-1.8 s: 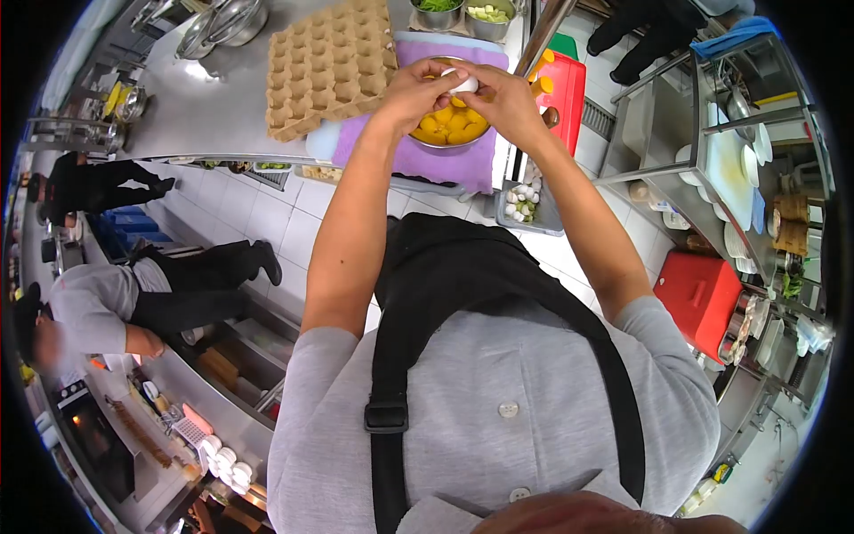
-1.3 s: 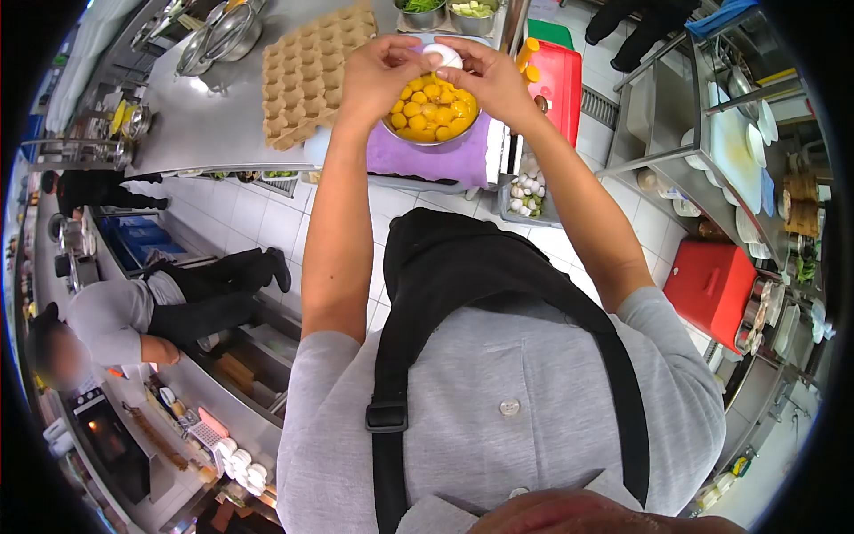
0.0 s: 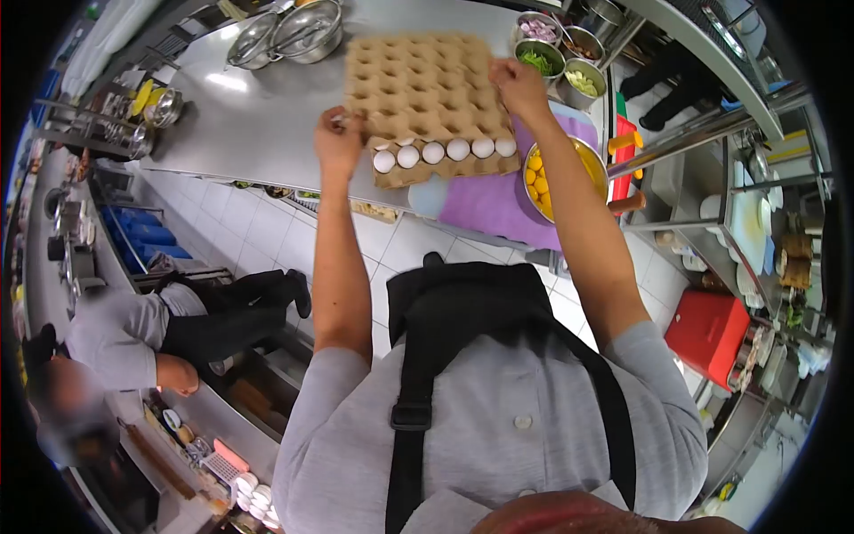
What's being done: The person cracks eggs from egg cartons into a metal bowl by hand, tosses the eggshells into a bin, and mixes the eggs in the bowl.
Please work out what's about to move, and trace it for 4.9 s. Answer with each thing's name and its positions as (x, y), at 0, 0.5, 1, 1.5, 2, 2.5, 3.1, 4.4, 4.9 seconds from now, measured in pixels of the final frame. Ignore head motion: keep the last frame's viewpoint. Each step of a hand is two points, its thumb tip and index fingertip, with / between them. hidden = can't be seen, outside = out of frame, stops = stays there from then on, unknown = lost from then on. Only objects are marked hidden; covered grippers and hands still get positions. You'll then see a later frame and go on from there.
empty cardboard egg tray: (427, 85) (293, 155) (305, 144) (305, 144) (305, 144) (305, 144) (305, 144) hidden hidden
cardboard tray of white eggs: (444, 158) (433, 120) (437, 120) (424, 111) (307, 129) (319, 140) (314, 134) (321, 140) (330, 121)
white egg: (458, 150) (458, 150) (457, 149) (452, 138) (331, 140) (343, 159) (348, 142) (357, 103) (381, 89)
white egg: (483, 147) (483, 147) (482, 146) (477, 131) (347, 124) (360, 144) (362, 124) (344, 87) (373, 69)
white egg: (506, 146) (506, 146) (505, 145) (500, 125) (364, 111) (378, 132) (378, 108) hidden hidden
white egg: hidden (498, 123) (499, 123) (487, 105) (348, 100) (364, 119) (361, 98) hidden hidden
left hand: (354, 117)/(341, 114) (274, 204)/(263, 213) (376, 131)/(370, 136) (362, 126)/(357, 139) (262, 159)/(267, 169) (267, 168)/(276, 174) (267, 166)/(277, 177) (316, 194)/(328, 189) (308, 182)/(325, 175)
right hand: (494, 72)/(493, 69) (495, 127)/(507, 117) (489, 96)/(499, 105) (461, 75)/(474, 83) (333, 89)/(349, 87) (349, 101)/(371, 98) (340, 89)/(359, 87) (298, 98)/(312, 85) (315, 67)/(333, 71)

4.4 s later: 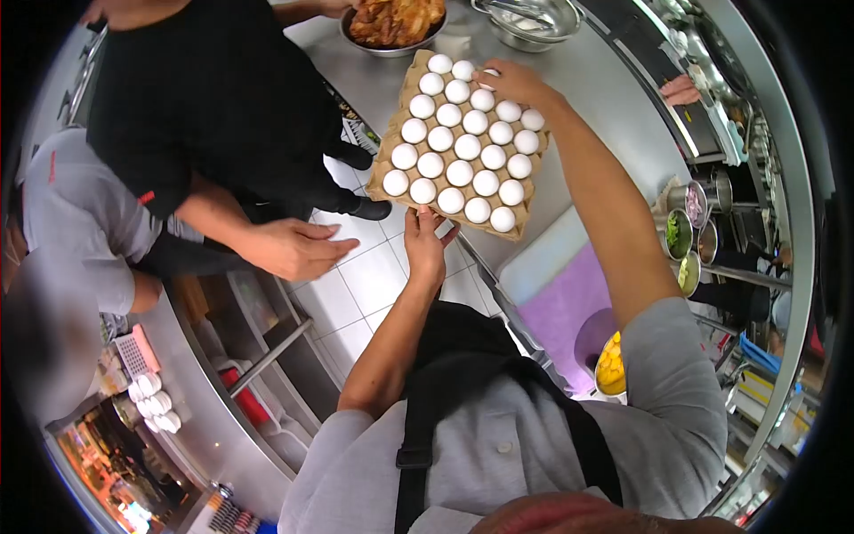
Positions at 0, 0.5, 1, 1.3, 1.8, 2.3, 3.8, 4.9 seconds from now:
cardboard tray of white eggs: (462, 144) (504, 154) (583, 244) stops
white egg: (526, 142) (574, 172) (626, 272) stops
white egg: (532, 120) (594, 157) (643, 261) stops
left hand: (420, 204)/(430, 199) (437, 208)/(451, 200) (538, 289)/(545, 287) (519, 298)/(520, 297) (441, 351)/(436, 346) (428, 399)/(423, 391) (392, 408)/(387, 411) (387, 382)/(385, 380)
right hand: (472, 77)/(487, 70) (540, 86)/(538, 95) (633, 184)/(629, 186) (671, 252)/(670, 237) (643, 415)/(641, 408) (590, 430)/(587, 426) (625, 386)/(630, 381) (610, 396)/(624, 385)

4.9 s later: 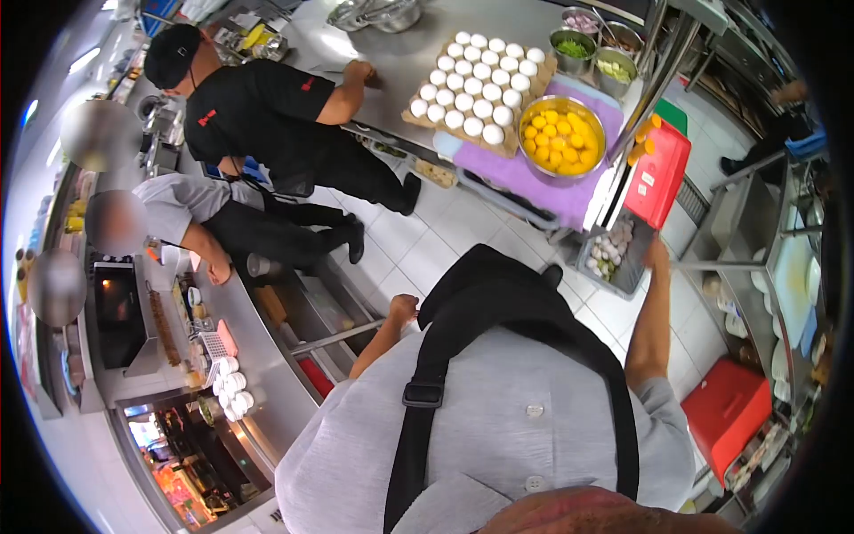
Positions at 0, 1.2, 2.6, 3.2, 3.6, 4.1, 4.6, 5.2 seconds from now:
white egg: (519, 83) (519, 81) (576, 125) (619, 130) hidden hidden hidden hidden
white egg: (527, 68) (527, 68) (527, 68) (527, 68) (527, 68) (556, 99) (588, 140) (582, 135)
left hand: (418, 299)/(417, 300) (465, 101)/(461, 83) (578, 122)/(575, 118) (559, 82)/(561, 80) (533, 69)/(525, 54) (536, 66)/(525, 54) (576, 115)/(577, 117) (584, 125)/(580, 121)
right hand: (646, 233)/(657, 216) (513, 81)/(521, 70) (571, 136)/(580, 112) (607, 140)/(624, 117) (641, 211)/(655, 197) (565, 113)/(567, 100) (573, 136)/(584, 111) (571, 135)/(577, 105)

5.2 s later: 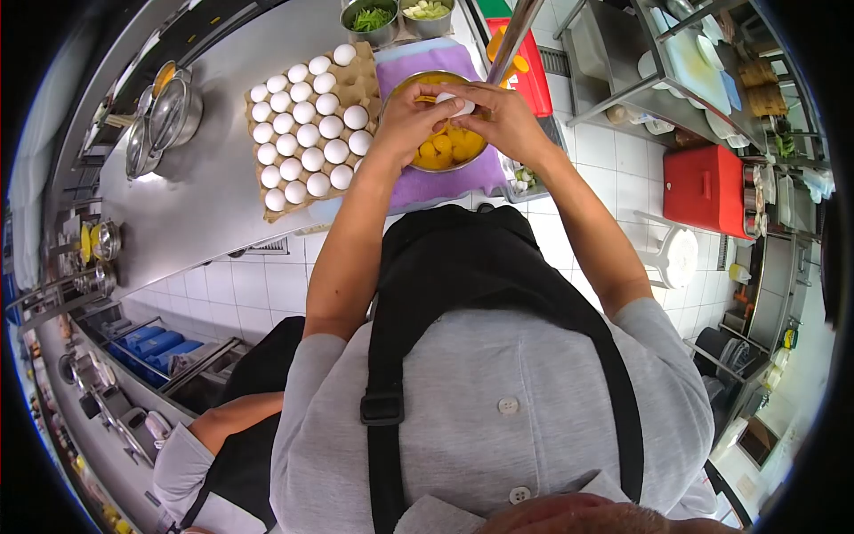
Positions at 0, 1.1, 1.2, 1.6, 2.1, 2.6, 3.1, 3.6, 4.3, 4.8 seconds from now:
white egg: (454, 104) (444, 104) (444, 102) (544, 96) hidden hidden hidden hidden hidden hidden
white egg: (344, 55) (344, 55) (344, 55) (344, 55) (348, 53) (422, 82) (478, 100) (464, 98) hidden hidden
white egg: (319, 64) (319, 64) (319, 64) (319, 64) (319, 64) (319, 64) (319, 64) (319, 64) (387, 80) (447, 100)
left hand: (461, 100)/(449, 96) (454, 103)/(439, 95) (455, 104)/(433, 93) (348, 55)/(340, 44) (353, 62)/(346, 44) (407, 80)/(411, 68) (455, 95)/(453, 87) (463, 95)/(453, 81) (332, 56)/(313, 50) (442, 96)/(436, 82)
right hand: (457, 121)/(443, 85) (463, 119)/(443, 86) (464, 118)/(444, 84) (542, 115)/(544, 73) (551, 119)/(547, 96) (454, 104)/(444, 65) (484, 115)/(474, 85) (468, 115)/(457, 77) (521, 120)/(517, 100) (464, 118)/(452, 79)

